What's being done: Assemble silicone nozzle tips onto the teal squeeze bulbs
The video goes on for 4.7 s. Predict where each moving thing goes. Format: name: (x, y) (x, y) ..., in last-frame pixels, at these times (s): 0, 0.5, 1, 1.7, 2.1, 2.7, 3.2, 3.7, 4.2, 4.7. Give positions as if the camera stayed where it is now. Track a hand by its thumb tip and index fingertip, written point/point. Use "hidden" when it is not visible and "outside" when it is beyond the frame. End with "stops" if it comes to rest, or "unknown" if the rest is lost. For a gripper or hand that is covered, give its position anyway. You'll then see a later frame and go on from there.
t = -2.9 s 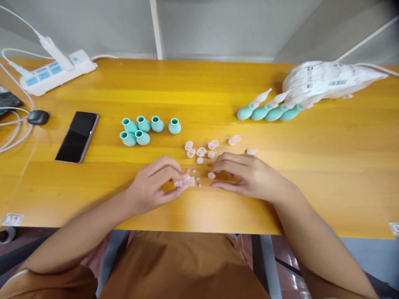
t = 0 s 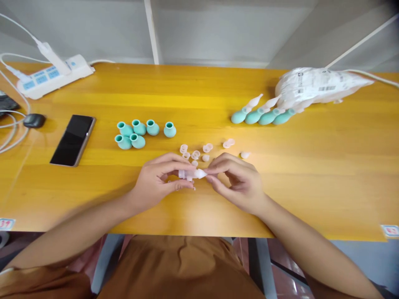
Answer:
clear plastic connector tube: (186, 174) (188, 175) (188, 178) (189, 181) (188, 182) (190, 185) (189, 181) (189, 181) (193, 178) (197, 167)
white silicone nozzle tip: (200, 174) (201, 175) (202, 178) (202, 180) (201, 181) (203, 184) (201, 179) (203, 179) (205, 179) (210, 168)
left hand: (196, 185)/(196, 172) (195, 182)/(192, 173) (193, 187)/(193, 179) (193, 188)/(192, 182) (195, 190)/(192, 183) (197, 193)/(191, 187) (194, 189)/(195, 180) (194, 187)/(196, 179) (184, 180)/(191, 176) (143, 146)/(138, 129)
right hand: (207, 176)/(204, 175) (212, 174)/(205, 177) (209, 180)/(207, 178) (207, 185)/(209, 187) (207, 186)/(209, 188) (207, 190)/(210, 193) (208, 184)/(204, 181) (201, 188)/(197, 176) (201, 185)/(201, 178) (205, 172)/(207, 165)

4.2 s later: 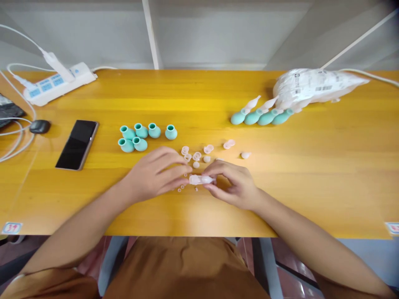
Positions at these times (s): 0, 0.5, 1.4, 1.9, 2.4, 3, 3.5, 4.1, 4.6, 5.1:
clear plastic connector tube: (196, 179) (200, 171) (200, 174) (198, 181) (198, 182) (197, 183) (196, 186) (196, 188) (197, 194) (196, 187)
white silicone nozzle tip: (207, 179) (214, 172) (214, 175) (210, 182) (209, 181) (206, 183) (203, 187) (202, 189) (204, 192) (206, 186)
teal squeeze bulb: (140, 145) (139, 143) (171, 169) (182, 181) (180, 183) (180, 183) (180, 185) (182, 190) (187, 197) (183, 189)
left hand: (186, 182)/(193, 177) (146, 148)/(141, 133) (180, 170)/(176, 164) (195, 186)/(190, 179) (195, 185)/(192, 180) (198, 187)/(194, 183) (196, 190)/(193, 184) (198, 194)/(193, 187) (196, 199)/(190, 194) (196, 192)/(193, 184)
right hand: (204, 186)/(203, 179) (207, 173)/(209, 166) (208, 176)/(210, 169) (205, 186)/(208, 180) (208, 184)/(206, 181) (211, 181)/(210, 188) (210, 186)/(205, 188) (208, 192)/(208, 192) (205, 200)/(208, 195) (206, 196)/(208, 186)

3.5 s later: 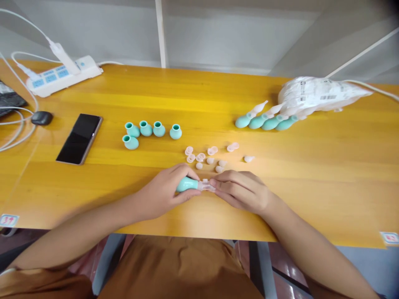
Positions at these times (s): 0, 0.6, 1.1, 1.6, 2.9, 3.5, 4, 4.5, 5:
clear plastic connector tube: (204, 186) (204, 188) (205, 195) (206, 187) (326, 119) (320, 116) (317, 114) stops
white silicone nozzle tip: (214, 188) (212, 190) (213, 193) (217, 187) (343, 113) (333, 111) (329, 108) stops
teal squeeze bulb: (186, 184) (188, 189) (193, 197) (190, 189) (305, 125) (304, 121) stops
left hand: (199, 191)/(196, 184) (201, 194)/(196, 187) (200, 199)/(193, 195) (200, 192)/(197, 185) (195, 189)/(197, 184) (195, 188)/(197, 185) (191, 185)/(196, 183) (172, 158)/(177, 156) (169, 168)/(175, 169)
right hand: (213, 187)/(209, 189) (211, 193)/(211, 193) (208, 201)/(211, 196) (210, 197)/(212, 187) (319, 116)/(325, 116) (287, 131)/(302, 125) (300, 134)/(315, 125) unknown

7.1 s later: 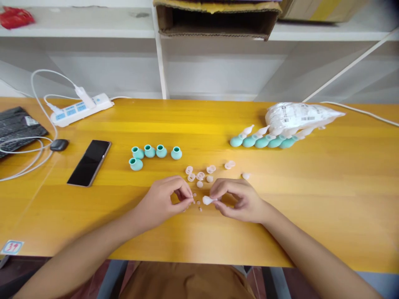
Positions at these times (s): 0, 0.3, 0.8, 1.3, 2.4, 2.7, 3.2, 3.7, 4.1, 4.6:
white silicone nozzle tip: (208, 200) (205, 202) (204, 207) (201, 213) (203, 206) (202, 207) (203, 206) (202, 217) (204, 214) (207, 213)
left hand: (191, 198)/(189, 201) (195, 198)/(194, 197) (200, 205)/(196, 205) (202, 208)/(198, 208) (203, 214)/(198, 209) (203, 214)/(198, 209) (203, 214)/(198, 209) (207, 228)/(198, 215) (208, 229)/(200, 213) (206, 218)/(202, 213)
right hand: (212, 203)/(215, 203) (211, 205)/(216, 207) (209, 211)/(214, 213) (207, 215)/(212, 218) (208, 212)/(214, 214) (209, 211)/(214, 212) (209, 212)/(215, 213) (209, 216)/(211, 221) (210, 213)/(210, 213) (213, 215)/(212, 211)

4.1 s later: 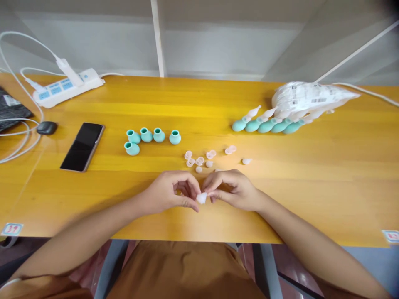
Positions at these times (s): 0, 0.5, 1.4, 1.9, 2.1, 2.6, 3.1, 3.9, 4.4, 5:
white silicone nozzle tip: (202, 198) (205, 197) (244, 146) stops
clear plastic connector tube: (231, 149) (231, 149) (231, 149) (231, 149) (231, 149) (230, 151) (231, 153) (227, 164) (207, 183) (204, 187)
left hand: (206, 212)/(198, 197) (203, 202)/(200, 197) (189, 189)/(196, 192) (179, 177)/(182, 179) (178, 175)/(181, 177) (182, 180)/(188, 179) (189, 182)/(188, 181) (189, 181)/(188, 184) (194, 179)/(193, 181) (199, 191)/(201, 191)
right hand: (208, 197)/(207, 197) (211, 199)/(209, 195) (247, 143)/(245, 145) (244, 146)/(244, 143) (248, 143)/(245, 140) (232, 153)/(229, 152) (234, 156)/(230, 156) (230, 169)/(233, 158) (210, 190)/(211, 181) (203, 196)/(202, 188)

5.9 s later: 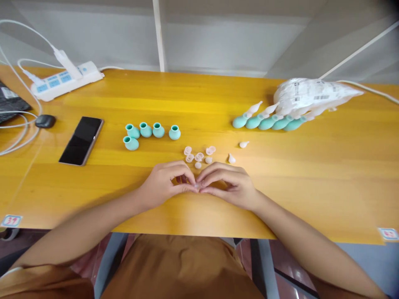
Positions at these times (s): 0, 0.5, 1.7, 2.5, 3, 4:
white silicone nozzle tip: (243, 145) (243, 145) (243, 145) (243, 144) (231, 153) (212, 181)
clear plastic connector tube: (201, 185) (203, 176) (198, 189) (194, 189) (195, 182) (194, 185)
left hand: (199, 189)/(195, 186) (198, 186)/(204, 177) (196, 190)/(201, 187) (194, 189)/(193, 194) (196, 187)/(200, 176) (197, 188)/(197, 183)
right hand: (201, 194)/(199, 189) (205, 183)/(209, 177) (200, 198)/(203, 188) (245, 141)/(245, 139) (236, 152)/(233, 151) (217, 185)/(220, 181)

